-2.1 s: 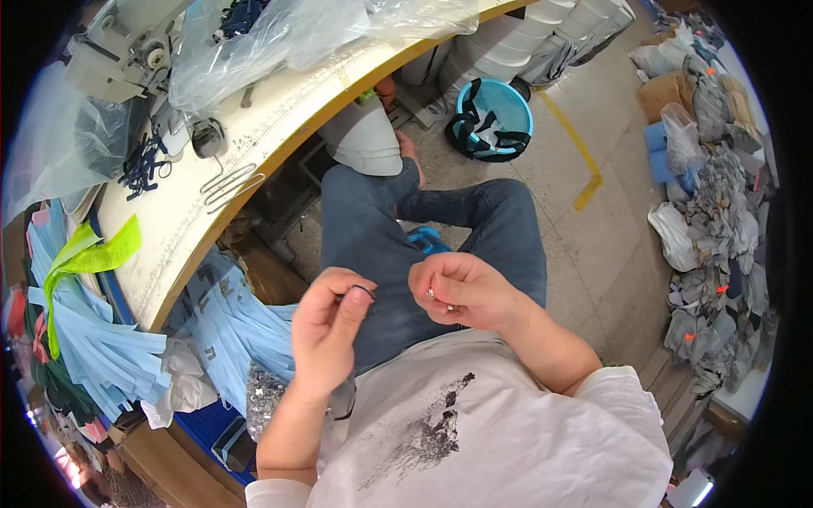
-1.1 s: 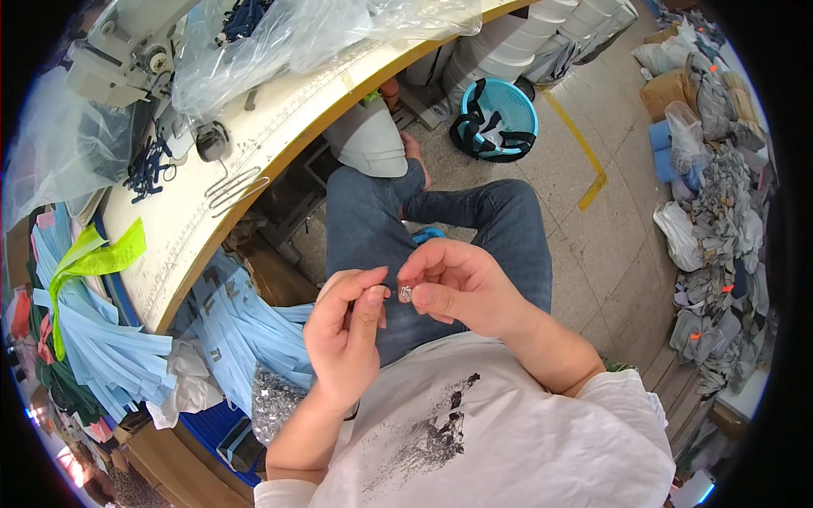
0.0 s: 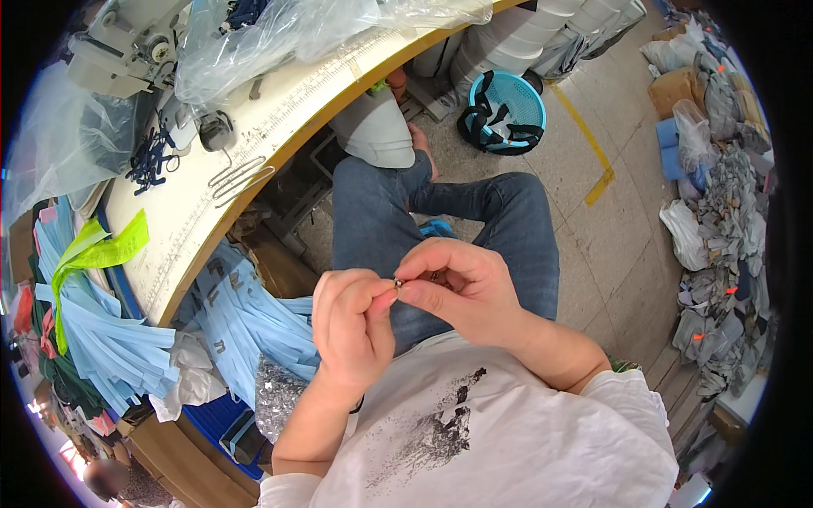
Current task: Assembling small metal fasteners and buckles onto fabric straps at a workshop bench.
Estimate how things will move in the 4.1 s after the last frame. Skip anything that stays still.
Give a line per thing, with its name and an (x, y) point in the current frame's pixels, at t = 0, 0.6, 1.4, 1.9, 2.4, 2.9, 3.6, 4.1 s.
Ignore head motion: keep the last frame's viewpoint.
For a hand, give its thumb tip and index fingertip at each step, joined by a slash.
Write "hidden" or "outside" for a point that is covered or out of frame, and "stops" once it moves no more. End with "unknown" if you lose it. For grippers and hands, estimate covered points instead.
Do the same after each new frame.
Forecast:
navy zipper pull cord: (395, 287) (385, 278) (400, 278) (402, 277) (403, 273) (402, 293) (400, 269) (393, 279)
silver metal zipper slider: (399, 284) (394, 286) (403, 283) (402, 283) (398, 291) (392, 305) hidden hidden
left hand: (392, 285)/(384, 282) (376, 288)/(363, 269) (400, 289)/(393, 270) (413, 290)/(396, 269) (404, 303)/(392, 282) (410, 324)/(390, 300) (385, 277)/(386, 266) (382, 290)/(377, 269)
right hand: (409, 296)/(401, 277) (400, 297)/(394, 275) (416, 275)/(410, 269) (416, 257)/(417, 244) (419, 261)/(417, 248) (424, 276)/(410, 270) (414, 277)/(415, 268) (409, 289)/(410, 276)

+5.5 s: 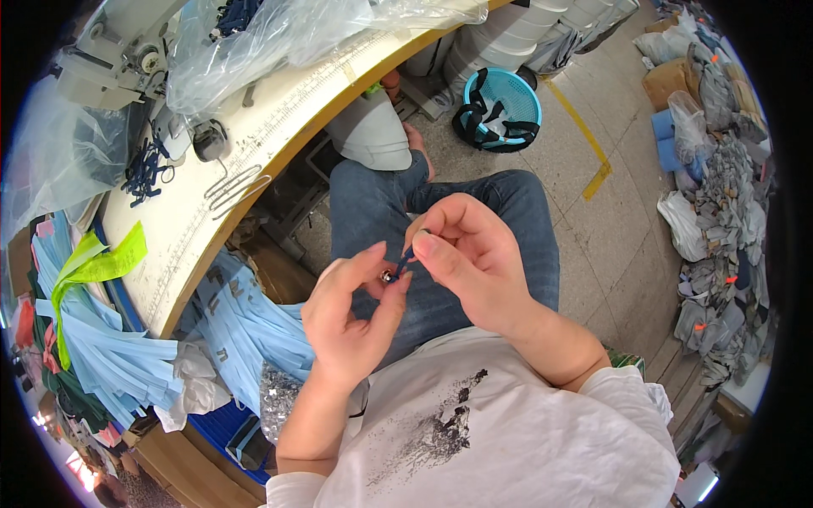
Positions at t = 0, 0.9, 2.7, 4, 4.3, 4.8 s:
left hand: (396, 278)/(382, 259) (386, 288)/(366, 247) (231, 268)/(223, 252) (370, 302)/(365, 275) (381, 303)/(384, 280) (384, 301)/(383, 280)
right hand: (426, 245)/(426, 235) (426, 247)/(423, 234) (319, 8)/(314, 1) (426, 272)/(405, 282) (435, 289)/(419, 280) (432, 285)/(417, 267)

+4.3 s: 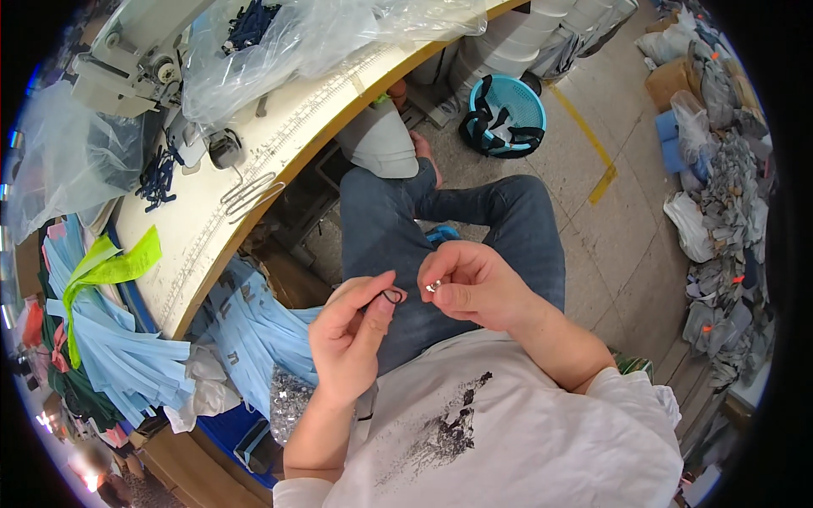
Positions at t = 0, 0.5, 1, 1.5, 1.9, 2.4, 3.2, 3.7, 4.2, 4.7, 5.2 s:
navy zipper pull cord: (389, 296) (388, 292) (402, 302) (408, 299) (411, 292) (406, 286) (404, 290) (408, 275) (412, 273) (404, 275) (401, 280)
silver metal zipper slider: (433, 287) (430, 276) (421, 291) (413, 298) (415, 288) (395, 295) hidden hidden hidden (398, 282) (390, 283)
left hand: (390, 304)/(393, 281) (393, 302)/(392, 281) (399, 302)/(394, 297) (404, 298)/(395, 293) (412, 299)/(399, 284) (402, 300)/(392, 282) (398, 302)/(392, 291) (403, 295)/(398, 277) (404, 294)/(397, 276) (393, 287)/(393, 262) (398, 292)/(383, 278)
right hand: (441, 290)/(427, 282) (439, 285)/(425, 269) (430, 303)/(419, 280) (419, 316)/(418, 291) (419, 305)/(418, 285) (428, 273)/(429, 269) (428, 302)/(422, 294) (427, 276)/(429, 271) (419, 281)/(420, 261) (417, 285)/(425, 275) (423, 272)/(423, 269)

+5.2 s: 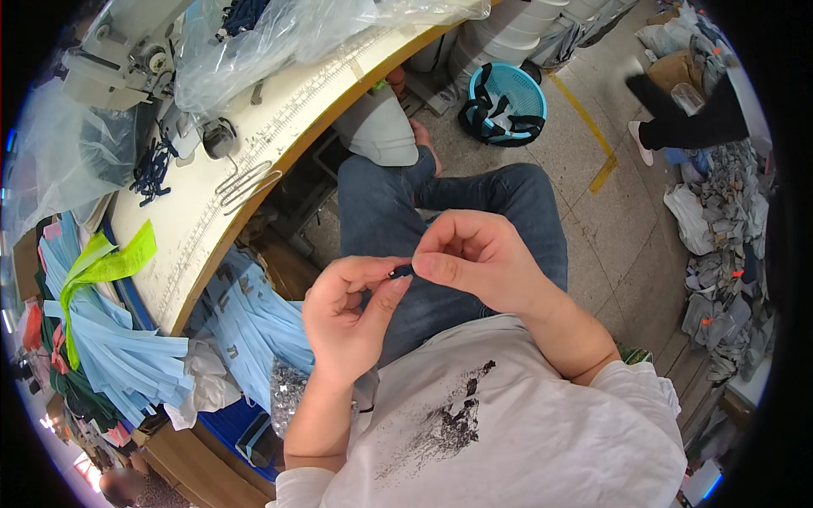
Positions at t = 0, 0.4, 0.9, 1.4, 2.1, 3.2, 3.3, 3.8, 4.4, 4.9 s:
silver metal zipper slider: (391, 274) (387, 276) (391, 284) (386, 299) hidden hidden hidden hidden hidden hidden
navy zipper pull cord: hidden hidden hidden hidden hidden (181, 271) (287, 292) (367, 280) (409, 276) (409, 280)
silver metal zipper slider: hidden hidden hidden hidden hidden (434, 259) (433, 265) (417, 270) (420, 268) (414, 276)
left hand: (400, 283)/(384, 269) (397, 282)/(379, 266) (411, 297)/(390, 269) (397, 303)/(378, 287) (210, 228)/(202, 214) (175, 286)/(162, 255) (274, 299)/(267, 277) (390, 284)/(361, 256) (400, 286)/(393, 279) (399, 291)/(395, 281)
right hand: (426, 262)/(425, 259) (433, 244)/(431, 242) (426, 251)/(426, 246) (418, 247)/(420, 245) (423, 182)/(413, 183) (445, 250)/(425, 257) (446, 250)/(428, 256) (426, 282)/(410, 263) (430, 283)/(416, 257) (424, 293)/(415, 273)

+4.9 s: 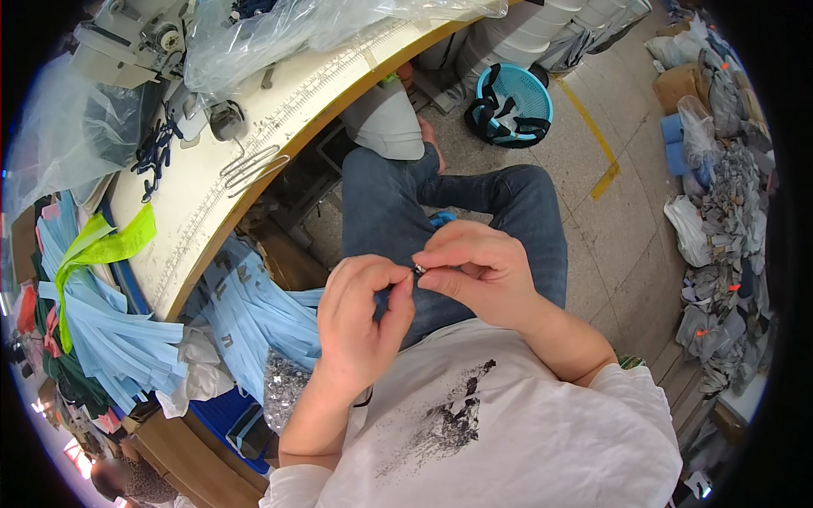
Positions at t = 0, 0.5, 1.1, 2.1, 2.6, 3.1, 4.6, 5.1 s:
silver metal zipper slider: (419, 269) (418, 262) (417, 260) hidden hidden hidden hidden (401, 268)
left hand: (403, 283)/(400, 273) (403, 278)/(400, 272) (404, 280)/(400, 269) (431, 275)/(429, 259) (420, 279)/(403, 267) (409, 285)/(396, 269) (398, 277)/(392, 268) (406, 283)/(397, 260)
right hand: (428, 287)/(420, 265) (425, 276)/(427, 257) (426, 271)/(423, 254) (451, 262)/(444, 251) (445, 231)/(445, 221) (426, 250)/(420, 231) (419, 283)/(413, 262) (423, 276)/(420, 260)

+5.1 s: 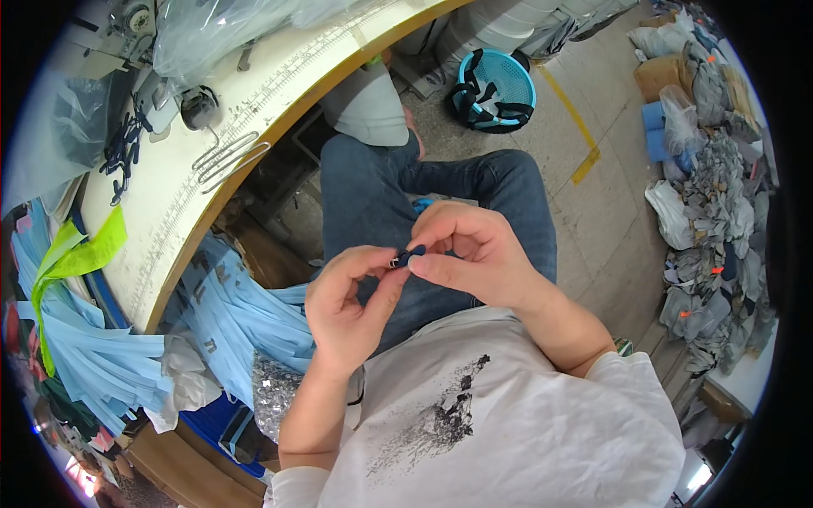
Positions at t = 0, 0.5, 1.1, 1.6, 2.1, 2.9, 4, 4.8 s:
navy zipper pull cord: (410, 254) (408, 256) (399, 243) outside hidden hidden hidden hidden
silver metal zipper slider: (394, 263) (388, 281) hidden hidden hidden hidden hidden hidden
left hand: (400, 278)/(389, 254) (396, 293)/(386, 266) (381, 268)/(374, 256) (309, 250)/(308, 228) (193, 275)/(201, 261) (327, 437)/(326, 429) (325, 411)/(302, 408) (324, 401)/(301, 392)
right hand: (421, 271)/(417, 254) (433, 230)/(424, 234) (425, 233)/(421, 229) outside unknown

